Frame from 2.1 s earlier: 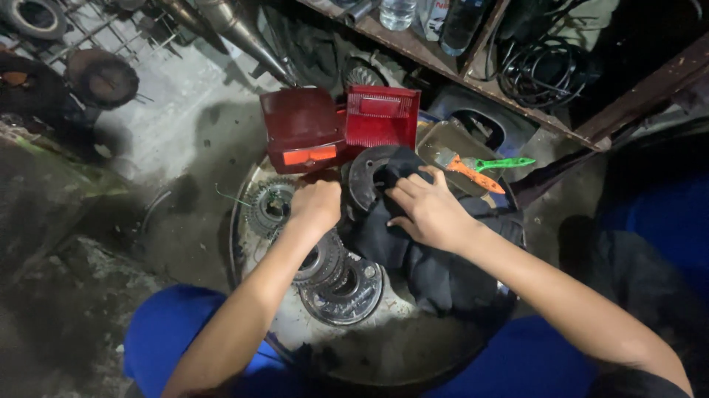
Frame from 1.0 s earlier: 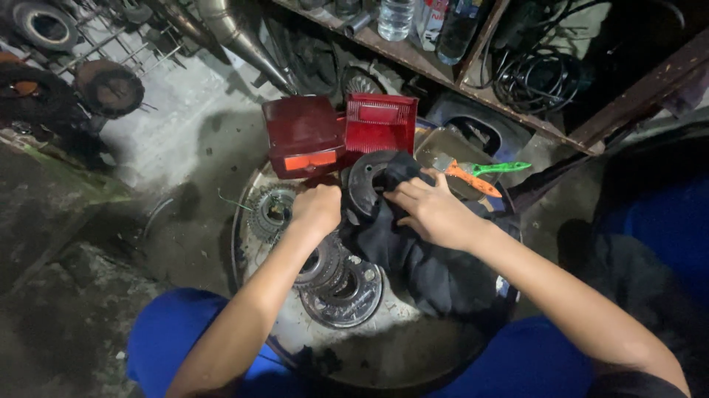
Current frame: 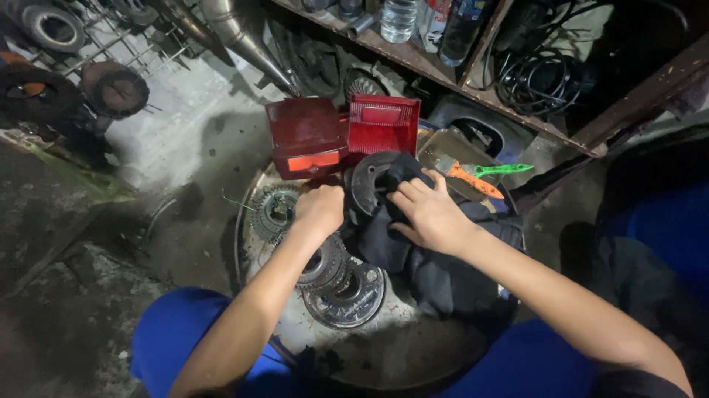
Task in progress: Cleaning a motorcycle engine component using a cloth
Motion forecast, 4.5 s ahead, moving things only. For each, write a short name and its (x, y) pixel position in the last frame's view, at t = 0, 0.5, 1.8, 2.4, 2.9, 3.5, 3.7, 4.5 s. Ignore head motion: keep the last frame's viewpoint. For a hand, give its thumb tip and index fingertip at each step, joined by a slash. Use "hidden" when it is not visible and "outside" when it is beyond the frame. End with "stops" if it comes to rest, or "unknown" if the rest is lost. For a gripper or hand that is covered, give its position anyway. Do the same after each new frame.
left hand: (330, 208)/(333, 208) (329, 207)/(332, 209) (330, 207)/(332, 209) (330, 204)/(332, 208) (329, 200)/(322, 180) (357, 189)/(358, 200) (348, 183)/(346, 197) (330, 182)/(331, 180)

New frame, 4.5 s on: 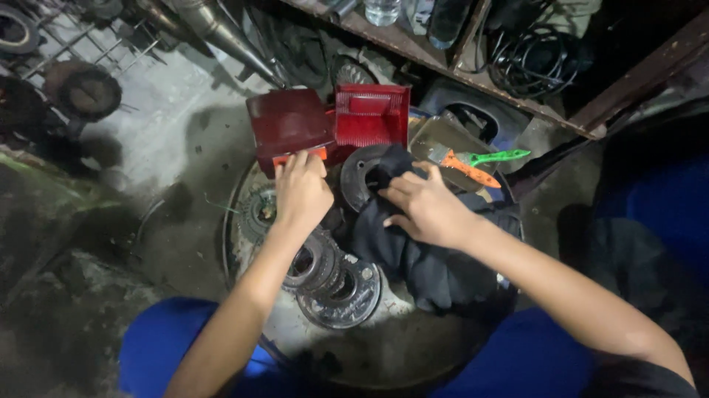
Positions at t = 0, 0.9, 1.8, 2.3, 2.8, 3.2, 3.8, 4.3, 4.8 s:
left hand: (319, 179)/(319, 177) (327, 212)/(321, 190) (328, 210)/(324, 186) (329, 213)/(317, 174) (281, 143)/(354, 157) (288, 142)/(358, 153) (328, 206)/(325, 182) (327, 215)/(327, 201) (326, 213)/(325, 196)
right hand: (389, 225)/(387, 197) (395, 222)/(386, 195) (411, 253)/(395, 197) (413, 251)/(407, 192) (417, 242)/(410, 189) (418, 246)/(410, 195) (423, 248)/(412, 201) (415, 240)/(411, 198) (415, 235)/(410, 193)

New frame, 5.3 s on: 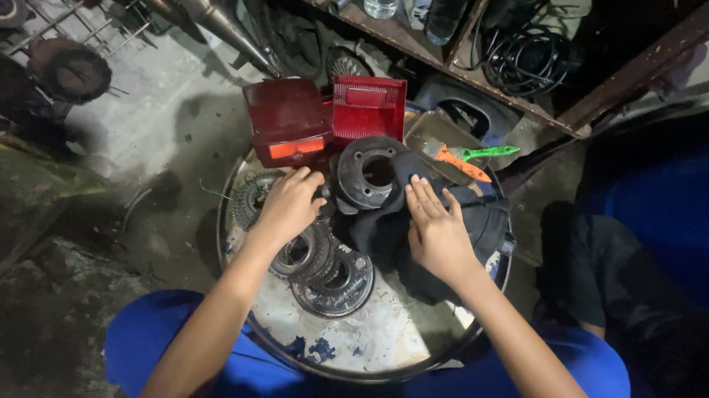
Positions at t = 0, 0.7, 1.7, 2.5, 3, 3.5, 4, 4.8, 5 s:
right hand: (416, 229)/(408, 189) (403, 239)/(390, 197) (402, 235)/(395, 188) (405, 222)/(401, 176) (403, 226)/(400, 179) (410, 226)/(399, 187) (405, 231)/(392, 198) (392, 233)/(391, 184) (373, 248)/(371, 200)

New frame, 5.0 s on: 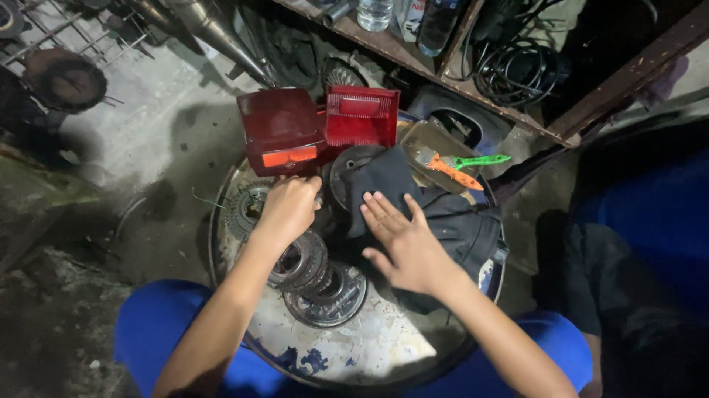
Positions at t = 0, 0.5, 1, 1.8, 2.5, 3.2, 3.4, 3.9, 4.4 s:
right hand: (365, 256)/(363, 208) (374, 251)/(368, 208) (375, 248)/(372, 206) (394, 221)/(390, 183) (371, 239)/(371, 198) (354, 258)/(359, 211) (358, 252)/(361, 211) (387, 212)/(393, 176) (367, 235)/(367, 196)

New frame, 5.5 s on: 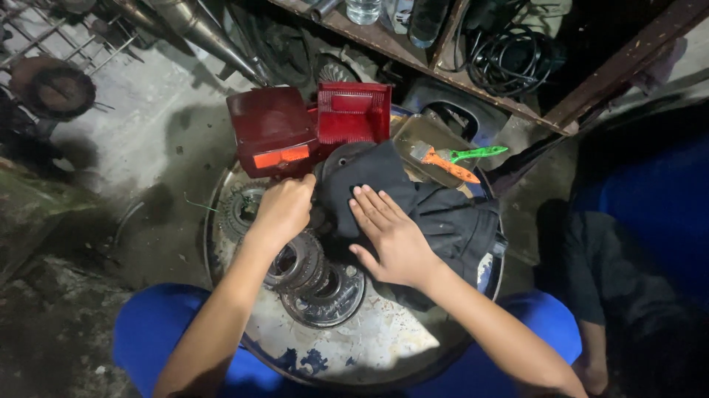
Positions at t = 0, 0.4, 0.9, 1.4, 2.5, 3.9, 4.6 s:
dark grey cloth: (412, 219) (408, 219) (402, 217) (404, 219) (398, 219) (413, 227) (399, 227)
right hand: (349, 249)/(349, 202) (339, 235)/(339, 193) (330, 199)/(329, 166) (340, 194)/(337, 161) (326, 258)/(334, 201) (391, 238)/(388, 200) (355, 248)/(346, 208)

